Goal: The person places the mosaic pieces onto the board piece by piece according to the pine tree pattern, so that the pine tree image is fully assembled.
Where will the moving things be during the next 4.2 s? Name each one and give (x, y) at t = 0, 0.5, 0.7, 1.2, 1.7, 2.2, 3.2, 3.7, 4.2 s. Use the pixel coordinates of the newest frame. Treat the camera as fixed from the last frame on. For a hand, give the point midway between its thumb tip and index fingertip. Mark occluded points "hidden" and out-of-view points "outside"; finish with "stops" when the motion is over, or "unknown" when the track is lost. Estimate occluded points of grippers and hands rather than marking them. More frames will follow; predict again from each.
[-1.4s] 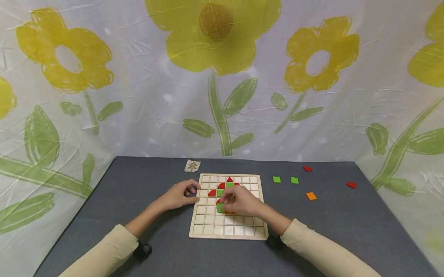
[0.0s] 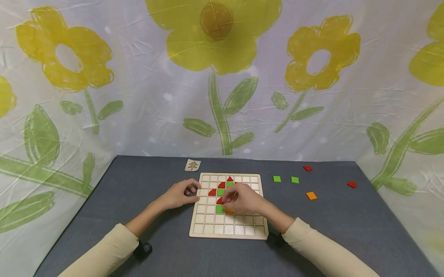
right hand: (219, 204) (239, 197) (249, 195) (271, 189) (275, 180) (273, 178) stops

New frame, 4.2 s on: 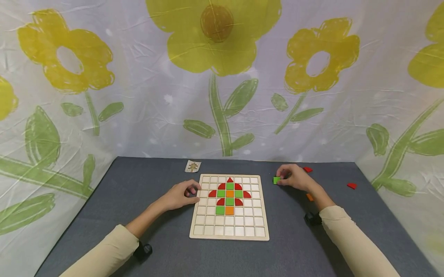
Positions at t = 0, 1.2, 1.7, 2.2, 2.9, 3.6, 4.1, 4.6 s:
green square tile: (277, 180) (277, 184) (277, 190) (261, 201) (243, 211) (239, 210) stops
right hand: (271, 180) (272, 183) (271, 189) (256, 199) (238, 208) (234, 207) stops

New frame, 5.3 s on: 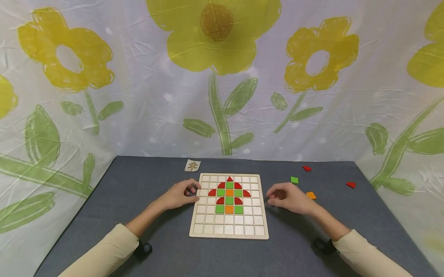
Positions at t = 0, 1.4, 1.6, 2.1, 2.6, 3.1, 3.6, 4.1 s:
right hand: (262, 199) (304, 175) (305, 171) (301, 168) stops

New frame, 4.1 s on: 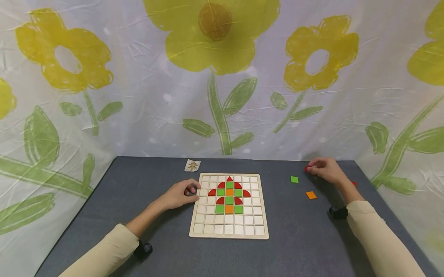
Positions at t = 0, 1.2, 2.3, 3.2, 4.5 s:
red quarter-circle tile: (309, 168) (294, 176) (268, 187) (243, 192) (210, 207)
right hand: (301, 168) (289, 175) (261, 186) (237, 190) (206, 204)

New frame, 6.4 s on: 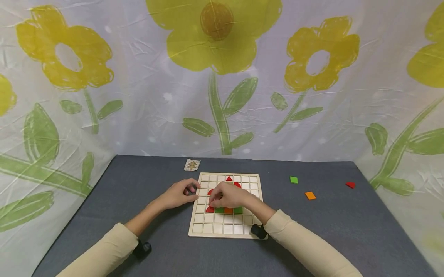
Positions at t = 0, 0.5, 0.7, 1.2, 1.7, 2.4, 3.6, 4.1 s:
right hand: (206, 204) (215, 200) (227, 197) (261, 193) (290, 193) (315, 185) (309, 187) (303, 186)

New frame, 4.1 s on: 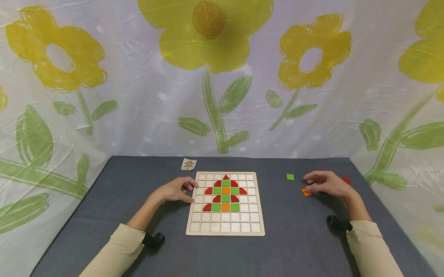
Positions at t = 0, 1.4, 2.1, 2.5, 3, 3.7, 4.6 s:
right hand: (300, 182) (299, 183) (313, 178) (330, 176) (335, 177) (336, 178) (335, 182)

